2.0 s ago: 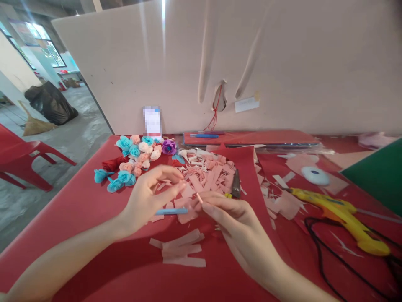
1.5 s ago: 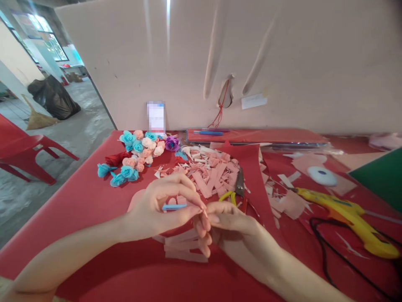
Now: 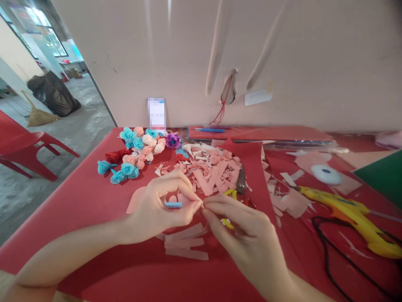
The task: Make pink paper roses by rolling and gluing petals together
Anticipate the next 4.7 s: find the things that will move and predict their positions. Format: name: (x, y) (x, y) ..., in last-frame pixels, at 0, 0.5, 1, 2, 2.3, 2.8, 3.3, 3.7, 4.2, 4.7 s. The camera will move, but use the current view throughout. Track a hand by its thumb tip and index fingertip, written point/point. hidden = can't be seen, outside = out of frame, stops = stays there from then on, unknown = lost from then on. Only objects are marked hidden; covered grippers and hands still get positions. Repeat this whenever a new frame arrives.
pink paper rosebud on a wire stem: (202, 205) (205, 207) (202, 213) (201, 207) (201, 205) (207, 211) (216, 200) (207, 202) (207, 204) (203, 205)
left hand: (196, 204)/(197, 209) (202, 206)/(206, 212) (200, 212)/(196, 219) (196, 206)/(199, 211) (196, 203)/(199, 207) (208, 217)/(205, 213) (198, 200)/(208, 200) (204, 201)/(206, 198) (205, 207)/(210, 210) (202, 207)/(200, 213)
right hand: (202, 210)/(199, 222) (205, 209)/(208, 229) (205, 209)/(206, 242) (206, 207)/(199, 217) (207, 207)/(198, 217) (214, 209)/(202, 218) (215, 205)/(210, 217) (211, 208)/(205, 220) (206, 210)/(205, 228) (203, 212)/(198, 223)

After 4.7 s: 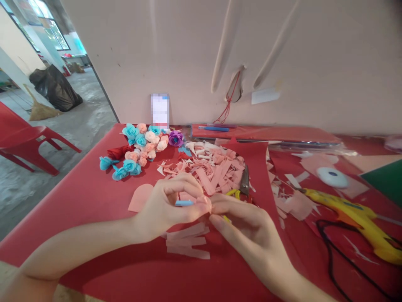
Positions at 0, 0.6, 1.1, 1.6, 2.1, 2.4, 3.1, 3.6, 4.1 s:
left hand: (208, 207)/(206, 213) (208, 203)/(215, 210) (204, 195)/(210, 203) (205, 202)/(215, 209) (208, 204)/(218, 206) (208, 205)/(218, 205) (202, 203)/(209, 205) (202, 201)/(206, 207) (204, 202)/(208, 208)
right hand: (208, 212)/(204, 223) (223, 211)/(208, 223) (215, 207)/(213, 235) (214, 206)/(214, 233) (212, 206)/(216, 237) (212, 205)/(213, 233) (208, 212)/(198, 207) (208, 209)/(206, 225) (208, 210)/(208, 229)

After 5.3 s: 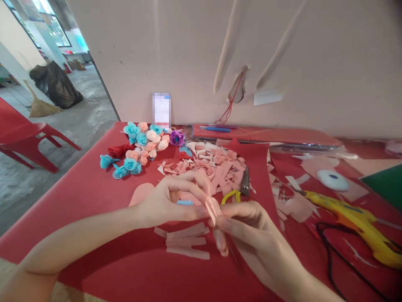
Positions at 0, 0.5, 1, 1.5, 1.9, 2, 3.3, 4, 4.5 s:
pink paper rosebud on a wire stem: (212, 210) (212, 214) (211, 211) (214, 208) (212, 210) (212, 210) (210, 215) (202, 234) (206, 232)
left hand: (210, 213)/(214, 215) (208, 212)/(210, 219) (207, 208)/(205, 217) (207, 205)/(216, 201) (200, 204)/(209, 212) (199, 204)/(209, 213) (202, 201)/(201, 218) (204, 222)/(188, 234) (209, 223)/(194, 235)
right hand: (212, 218)/(214, 231) (209, 224)/(207, 225) (209, 214)/(210, 244) (213, 213)/(211, 240) (211, 218)/(203, 236) (210, 218)/(205, 239) (205, 218)/(203, 247) (207, 231)/(199, 254) (212, 227)/(199, 243)

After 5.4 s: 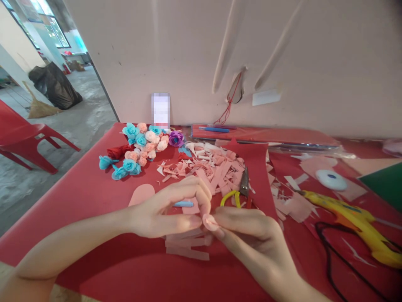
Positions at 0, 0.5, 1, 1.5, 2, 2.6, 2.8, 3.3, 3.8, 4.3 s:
pink paper rosebud on a wire stem: (210, 222) (208, 219) (210, 220) (205, 226) (201, 230) (202, 228) (202, 227) (200, 224) (201, 222) (199, 220)
right hand: (207, 224)/(203, 248) (215, 221)/(201, 233) (213, 221)/(199, 234) (214, 225)/(205, 253) (202, 232)/(197, 259) (205, 232)/(199, 262) (204, 234)/(196, 257) (201, 236)/(205, 226) (202, 225)/(207, 228) (201, 223)/(203, 230)

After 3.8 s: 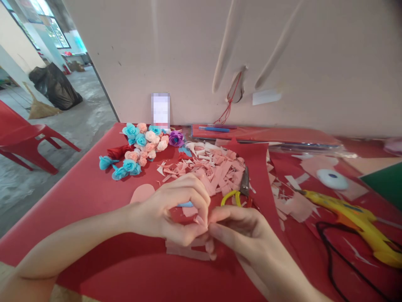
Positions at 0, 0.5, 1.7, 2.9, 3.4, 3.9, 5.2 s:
pink paper rosebud on a wire stem: (201, 222) (200, 220) (198, 224) (207, 217) (207, 218) (204, 219) (203, 236)
left hand: (203, 220)/(199, 226) (201, 216)/(197, 220) (198, 221)/(200, 227) (200, 208)/(192, 214) (200, 209)/(192, 220) unknown
right hand: (203, 225)/(207, 228) (201, 224)/(204, 230) (200, 224)/(202, 230) (207, 222)/(212, 221) (208, 221)/(214, 223) (208, 222)/(212, 223) (202, 236)/(205, 242)

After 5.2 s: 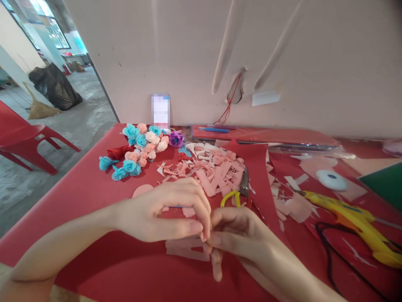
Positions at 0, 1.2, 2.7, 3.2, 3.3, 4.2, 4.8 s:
pink paper rosebud on a wire stem: (203, 237) (204, 231) (199, 240) (196, 250) (196, 250) (206, 221) (204, 218)
left hand: (202, 220)/(205, 240) (203, 232)/(202, 236) (199, 240)/(195, 240) (192, 249)/(194, 252) (191, 249)/(194, 250) (211, 230)/(203, 219) (196, 214)/(200, 219)
right hand: (202, 236)/(205, 243) (206, 235)/(208, 243) (203, 245)/(200, 251) (200, 258)/(198, 261) (200, 256)/(197, 260) (205, 225)/(212, 231) (204, 222)/(210, 228)

